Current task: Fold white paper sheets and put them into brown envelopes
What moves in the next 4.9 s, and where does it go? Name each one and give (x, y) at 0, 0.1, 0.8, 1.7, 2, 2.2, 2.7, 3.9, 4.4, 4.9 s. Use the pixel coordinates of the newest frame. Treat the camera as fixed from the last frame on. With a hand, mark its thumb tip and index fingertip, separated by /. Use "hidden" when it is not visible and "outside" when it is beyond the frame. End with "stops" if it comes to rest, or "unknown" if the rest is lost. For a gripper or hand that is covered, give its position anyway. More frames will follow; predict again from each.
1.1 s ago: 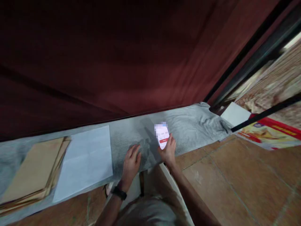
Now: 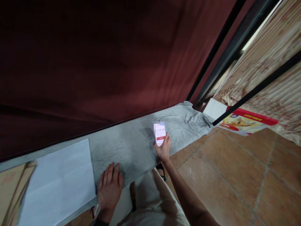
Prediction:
smartphone with lit screen: (160, 134) (160, 134) (141, 147) (139, 150) (139, 151) (139, 151) (140, 150) (140, 151) (139, 150) (143, 148)
left hand: (120, 175)/(118, 164) (120, 175)/(119, 164) (133, 152)/(137, 148) (134, 153)/(137, 151) (134, 153)/(138, 151) (134, 153)/(138, 151) (135, 153)/(139, 151) (135, 153)/(139, 151) (134, 152)/(138, 150) (138, 150)/(141, 149)
right hand: (157, 143)/(167, 133) (157, 143)/(167, 133) (138, 158)/(149, 143) (146, 155)/(146, 146) (146, 156)/(146, 147) (146, 156)/(146, 147) (144, 145)/(148, 137) unknown

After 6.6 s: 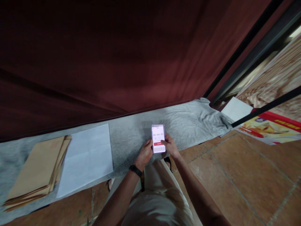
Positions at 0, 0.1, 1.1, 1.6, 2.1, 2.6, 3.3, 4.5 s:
smartphone with lit screen: (159, 139) (159, 139) (160, 138) (162, 135) (166, 133) (167, 132) (173, 129) (183, 123)
left hand: (154, 140)/(156, 138) (154, 140)/(156, 138) (156, 138)/(158, 138) (158, 135)/(160, 136) (140, 145)/(140, 137) (133, 151)/(132, 144) (133, 151)/(133, 143) (126, 153)/(126, 142)
right hand: (161, 141)/(159, 135) (161, 141)/(160, 135) (166, 141)/(163, 138) (168, 139)/(166, 136) (172, 135)/(170, 134) (173, 135)/(171, 133) (179, 132)/(177, 130) (188, 126)/(187, 126)

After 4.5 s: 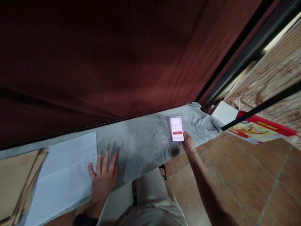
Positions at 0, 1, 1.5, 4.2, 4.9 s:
smartphone with lit screen: (177, 129) (177, 130) (175, 131) (171, 134) (171, 134)
white paper sheet: (66, 176) (66, 176) (66, 175) (134, 155) (128, 144)
left hand: (116, 165)/(116, 153) (96, 188)/(92, 174) (91, 191)/(94, 185) (118, 157)/(117, 158) (112, 148)/(109, 149)

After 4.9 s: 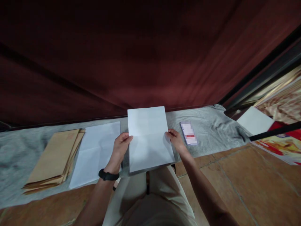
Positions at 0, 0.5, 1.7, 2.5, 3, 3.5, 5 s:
white paper sheet: (149, 136) (151, 132) (148, 145) (147, 141) (147, 142) (147, 142) (149, 148)
left hand: (135, 137)/(132, 138) (130, 141)/(130, 141) (132, 143)/(132, 144) (140, 141)/(137, 134) (145, 144)/(143, 135) (148, 167)/(148, 153) (132, 167)/(140, 161)

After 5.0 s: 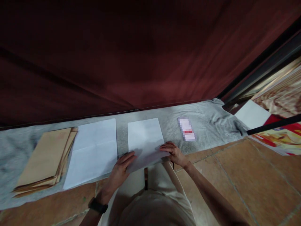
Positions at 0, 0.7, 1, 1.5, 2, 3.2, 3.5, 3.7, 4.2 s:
white paper sheet: (146, 145) (146, 135) (145, 131) stops
left hand: (128, 165)/(136, 159) (131, 146)/(130, 149) (129, 138)/(128, 144) (130, 137)/(127, 133) (128, 138)/(129, 134) (132, 138)/(132, 133) (145, 138)/(144, 128) (144, 139)/(143, 129) (141, 140)/(138, 131)
right hand: (165, 154)/(158, 151) (163, 141)/(161, 142) (162, 133)/(162, 138) (161, 132)/(162, 134) (161, 132)/(162, 133) (161, 132)/(162, 130) (146, 132)/(145, 126) (141, 134)/(140, 128) (148, 135)/(148, 127)

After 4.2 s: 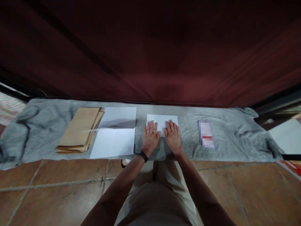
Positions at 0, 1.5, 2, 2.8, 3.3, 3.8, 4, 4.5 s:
right hand: (165, 130)/(167, 123) (161, 129)/(160, 122) (170, 132)/(172, 124) (162, 129)/(161, 121) (174, 131)/(175, 123) (167, 134)/(167, 126) (167, 134)/(167, 127) (171, 134)/(173, 127)

